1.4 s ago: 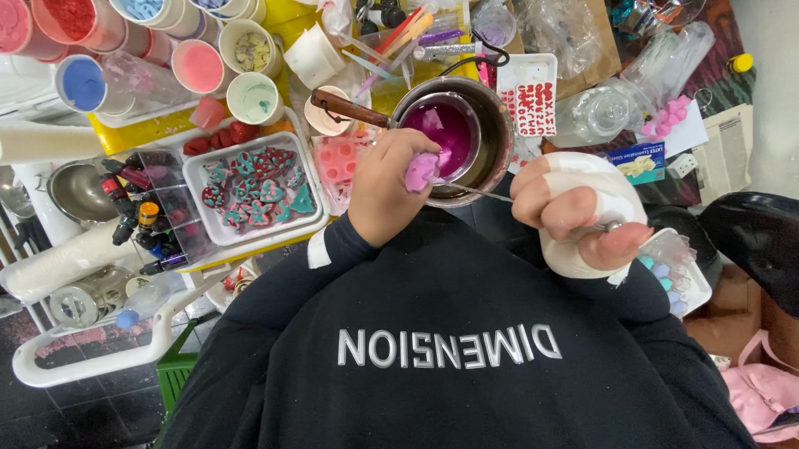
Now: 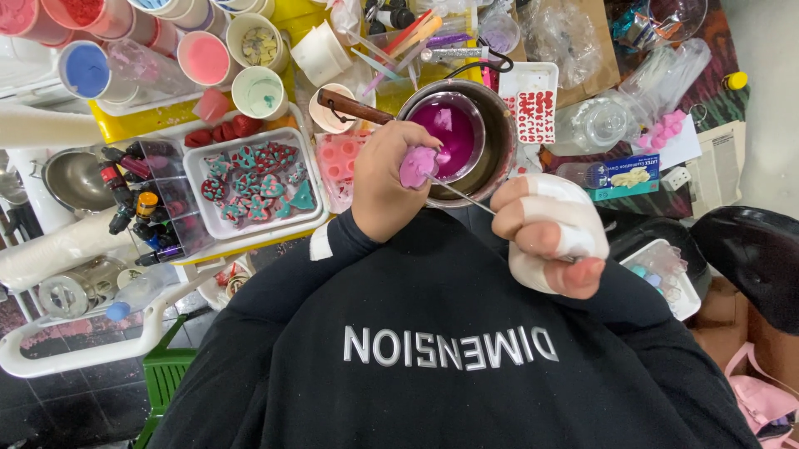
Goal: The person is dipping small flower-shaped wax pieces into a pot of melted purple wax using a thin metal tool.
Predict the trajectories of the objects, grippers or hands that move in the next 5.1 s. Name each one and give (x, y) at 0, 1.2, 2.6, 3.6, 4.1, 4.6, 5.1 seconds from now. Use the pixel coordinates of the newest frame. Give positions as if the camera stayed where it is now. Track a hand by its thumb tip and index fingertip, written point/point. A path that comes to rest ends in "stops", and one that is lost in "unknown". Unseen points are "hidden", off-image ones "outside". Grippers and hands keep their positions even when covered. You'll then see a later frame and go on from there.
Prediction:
pink flower-shaped wax piece: (418, 166) (413, 152) (416, 168) (432, 169) (419, 140) (425, 142) (423, 147)
thin metal tool: (489, 211) (452, 221) (498, 131) (474, 142) (505, 128) (504, 144) (502, 176)
left hand: (430, 164)/(431, 142) (429, 153)/(428, 128) (429, 171)/(434, 146) (438, 167)/(446, 150) (410, 144)/(429, 115) (409, 136)/(431, 108) (410, 141)/(430, 119)
right hand: (592, 262)/(530, 250) (492, 315)/(467, 260) (595, 49)/(553, 129) (503, 88)/(496, 125) (597, 87)/(542, 141) (619, 120)/(557, 149) (615, 195)/(544, 203)

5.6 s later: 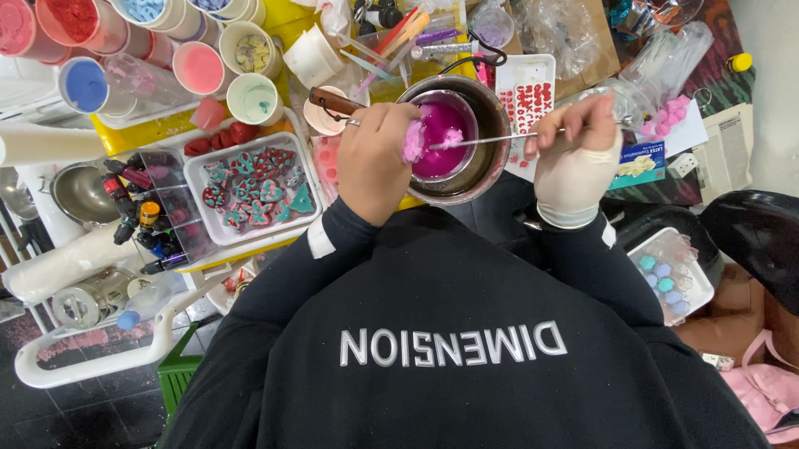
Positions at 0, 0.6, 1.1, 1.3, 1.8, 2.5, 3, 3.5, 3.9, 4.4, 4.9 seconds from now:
pink flower-shaped wax piece: (413, 141) (347, 113) (350, 114) (352, 117) (353, 116) (392, 153) (423, 142) (428, 149) (424, 149) (419, 149) (412, 168)
thin metal tool: (514, 137) (511, 159) (531, 175) (537, 166) (530, 159) (546, 158) (512, 164) (517, 166) (505, 178) (534, 184) (498, 203)
left hand: (404, 139)/(418, 114) (357, 109)/(343, 86) (357, 118)/(348, 87) (356, 119)/(351, 89) (359, 112)/(352, 87) (421, 149)/(384, 116) (413, 133)/(427, 111) (426, 134)/(439, 113) (419, 129)/(434, 112) (447, 162)/(419, 116) (423, 167)/(422, 142)
right hand: (626, 101)/(576, 143) (592, 151)/(561, 157) (603, 182)/(572, 179) (635, 164)/(593, 168) (622, 142)/(580, 146) (723, 193)/(648, 169) (613, 200)/(557, 177) (620, 187)/(562, 172) (596, 209)/(546, 191) (731, 244)/(598, 233) (652, 277)/(544, 240)

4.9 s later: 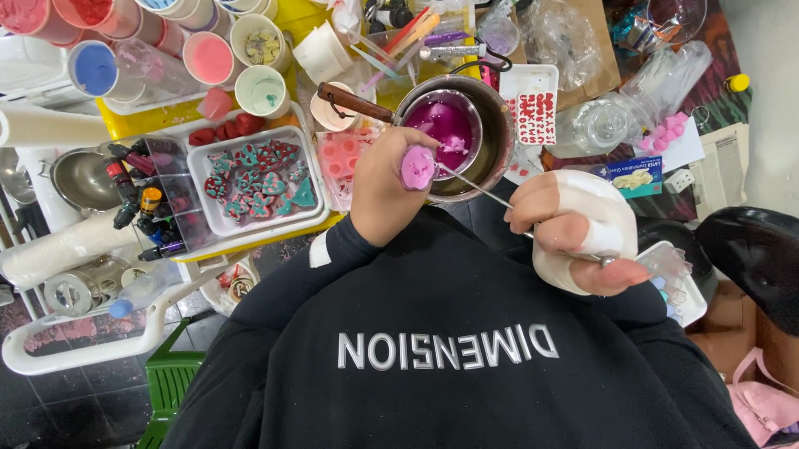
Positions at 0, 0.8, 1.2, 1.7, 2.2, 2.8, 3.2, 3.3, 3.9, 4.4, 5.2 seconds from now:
pink flower-shaped wax piece: (418, 167) (422, 184) (430, 184) (433, 186) (433, 184) (429, 167) (433, 163) (432, 158) (434, 159) (432, 173) (428, 165)
thin metal tool: (506, 205) (491, 188) (513, 163) (513, 138) (512, 122) (493, 179) (473, 209) (459, 210) (526, 153) (531, 148) (534, 166)
left hand: (429, 166)/(430, 142) (436, 185)/(435, 162) (440, 186)/(444, 163) (445, 190)/(447, 164) (445, 187)/(447, 162) (435, 168)/(441, 145) (443, 163)/(444, 142) (444, 159)/(443, 140) (443, 159)/(444, 138) (457, 188)/(443, 149) (449, 188)/(432, 139)
right hand: (657, 282)/(548, 244) (634, 199)/(550, 225) (666, 116)/(578, 188) (659, 75)/(570, 147) (646, 35)/(568, 120) (630, 216)/(531, 221) (526, 294)/(485, 249) (501, 312)/(468, 255) (707, 223)/(558, 180) (699, 141)/(579, 169) (669, 207)/(576, 197)

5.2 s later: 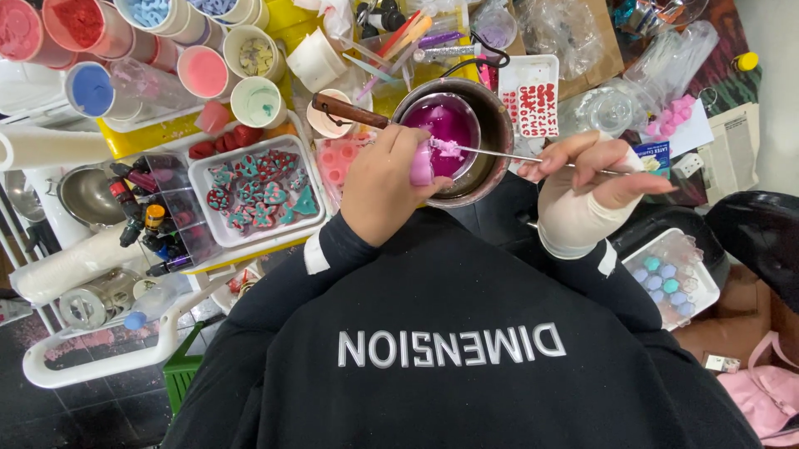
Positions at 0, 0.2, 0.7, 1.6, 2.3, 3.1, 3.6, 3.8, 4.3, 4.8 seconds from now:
pink flower-shaped wax piece: (423, 163) (422, 165) (394, 154) (345, 132) (340, 137) stops
thin metal tool: (531, 160) (534, 157) (523, 152) (487, 172) (508, 154) (502, 156) (498, 141) (497, 142) (492, 147) (501, 145)
left hand: (446, 185)/(426, 137) (444, 181)/(426, 134) (420, 156)/(401, 131) (367, 126)/(346, 110) (366, 125)/(340, 110) (366, 126)/(340, 111) (366, 126)/(340, 111) (366, 126)/(339, 110) (366, 127)/(340, 112) (368, 130)/(343, 115)
right hand: (671, 195)/(575, 189) (662, 177)/(580, 177) (597, 149)/(571, 151) (486, 176)/(478, 178) (517, 151)/(508, 138) (514, 143)/(506, 134) (513, 141)/(506, 131) (510, 140)/(505, 130) (524, 133)/(511, 126) (525, 128)/(515, 124)

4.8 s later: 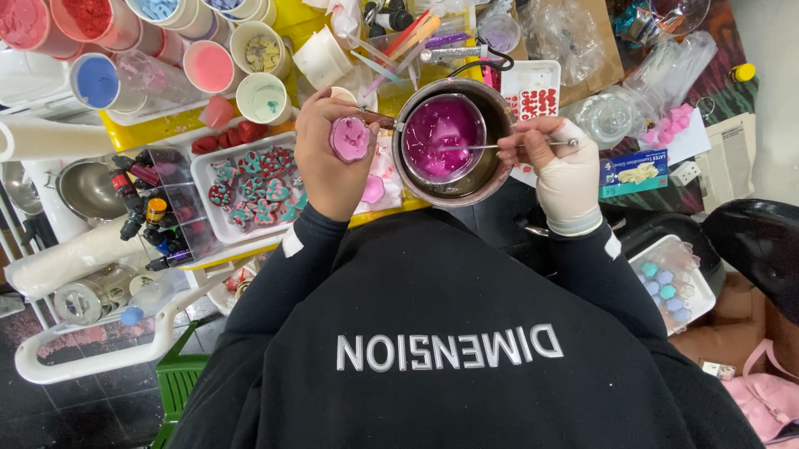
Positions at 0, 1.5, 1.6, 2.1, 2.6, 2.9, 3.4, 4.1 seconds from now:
thin metal tool: (506, 147) (510, 142) (506, 135) (526, 166) (519, 192) (526, 198) (535, 154) (541, 182)
left hand: (375, 130)/(352, 114) (376, 129)/(353, 113) (376, 131)/(354, 113) (375, 125)/(348, 109) (373, 111)/(345, 102) stops
right hand: (530, 131)/(520, 127) (520, 132)/(509, 122) (520, 131)/(510, 119) (564, 175)/(547, 165) (537, 212)/(530, 212) (539, 223)/(538, 221) (580, 162)/(564, 155) (589, 209)/(572, 199)

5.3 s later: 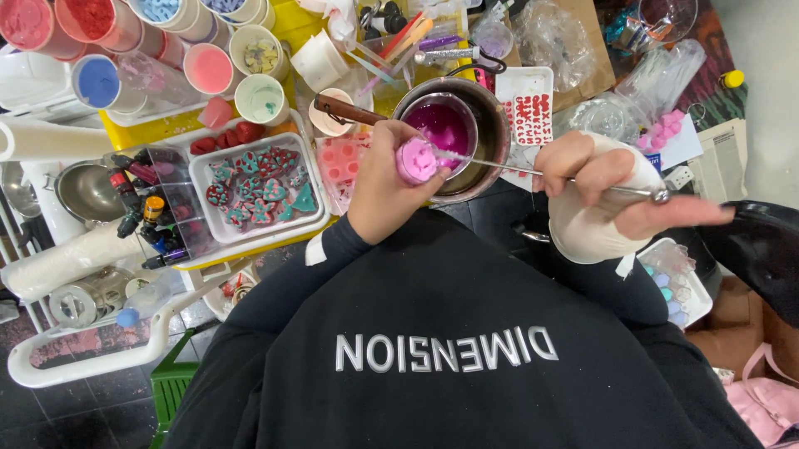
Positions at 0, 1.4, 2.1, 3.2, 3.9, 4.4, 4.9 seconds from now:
pink flower-shaped wax piece: (417, 161) (430, 185) (426, 142) (421, 166) (428, 176) (438, 171) (415, 171)
thin metal tool: (531, 172) (479, 198) (518, 101) (502, 188) (527, 138) (517, 144) (487, 206)
left hand: (447, 172)/(412, 135) (446, 191)/(443, 170) (434, 157)/(420, 117) (446, 169)/(430, 143) (442, 186)/(436, 157) (455, 193)/(446, 121) (431, 179)/(420, 148)
right hand: (717, 232)/(584, 201) (571, 238)/(514, 231) (652, 60)/(569, 111) (620, 232)/(552, 218) (667, 88)/(584, 147) (656, 118)/(570, 164) (588, 297)/(514, 240)

